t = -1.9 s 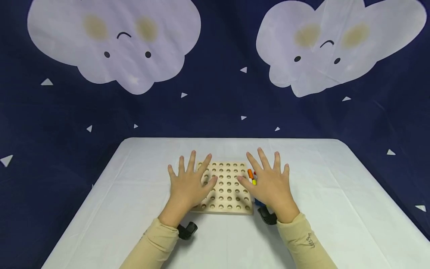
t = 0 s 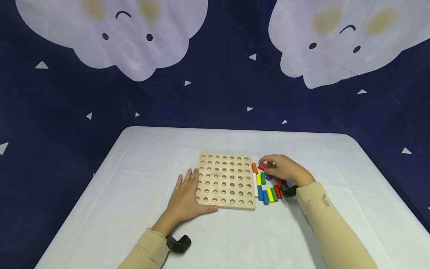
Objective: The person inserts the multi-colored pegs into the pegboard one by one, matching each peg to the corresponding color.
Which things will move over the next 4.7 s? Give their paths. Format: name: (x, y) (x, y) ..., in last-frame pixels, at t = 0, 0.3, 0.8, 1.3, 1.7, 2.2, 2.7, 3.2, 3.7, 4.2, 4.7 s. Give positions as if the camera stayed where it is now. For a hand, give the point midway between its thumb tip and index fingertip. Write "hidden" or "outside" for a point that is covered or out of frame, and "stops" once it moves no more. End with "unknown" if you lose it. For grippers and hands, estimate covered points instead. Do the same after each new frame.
red peg: (263, 168) (261, 165) (259, 160) (243, 152) (240, 152) stops
right hand: (263, 168) (260, 168) (259, 163) (241, 153) (237, 153) (237, 155) (241, 155) (272, 167) (278, 188) (279, 192) (279, 193)

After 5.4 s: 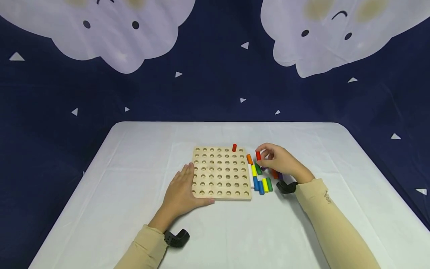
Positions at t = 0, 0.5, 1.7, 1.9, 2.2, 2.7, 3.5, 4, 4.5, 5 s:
red peg: (258, 155) (247, 146) (241, 147) stops
orange peg: (249, 159) (249, 159) (249, 159) (249, 159) (249, 159) (250, 158) (241, 150) (235, 150) stops
right hand: (257, 158) (246, 147) (246, 149) (249, 156) (249, 160) (249, 159) (241, 149) (234, 153) (235, 154) (259, 154)

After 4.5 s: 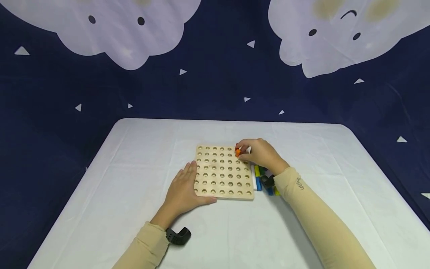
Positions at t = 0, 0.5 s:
right hand: (239, 153) (262, 154)

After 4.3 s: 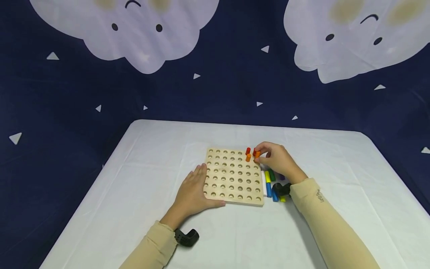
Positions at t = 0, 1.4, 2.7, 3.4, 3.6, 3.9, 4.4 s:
purple peg: (281, 174) (281, 174) (282, 164) (277, 162) (270, 163) (260, 163) (252, 161)
right hand: (255, 156) (261, 159) (281, 166) (275, 165) (269, 166) (258, 166) (251, 165)

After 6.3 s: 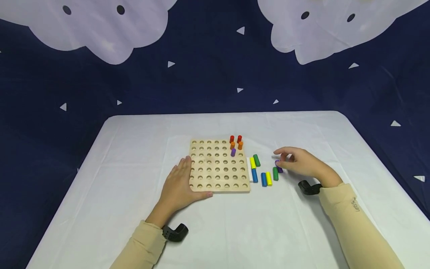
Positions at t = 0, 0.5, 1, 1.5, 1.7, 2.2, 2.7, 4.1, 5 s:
purple peg: (279, 167) (279, 165) (280, 161) (270, 154) (259, 153) (244, 152) stops
right hand: (276, 159) (279, 167) (281, 164) (270, 157) (259, 155) (243, 154) (240, 152) (258, 159) (254, 156)

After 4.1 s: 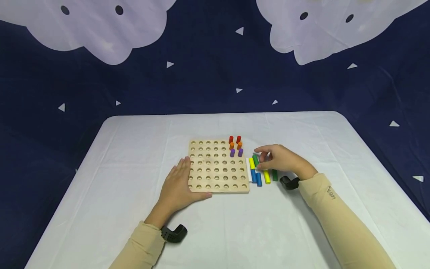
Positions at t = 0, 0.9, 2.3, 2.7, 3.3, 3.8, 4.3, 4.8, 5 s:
green peg: (256, 161) (255, 153) (233, 157) stops
green peg: (275, 175) (275, 175) (275, 175) (275, 175) (275, 175) (275, 175) (274, 173) (273, 166) (273, 163)
right hand: (257, 160) (253, 156) (232, 160) (232, 161) (234, 161) (260, 159) (274, 173) (273, 169) (272, 164)

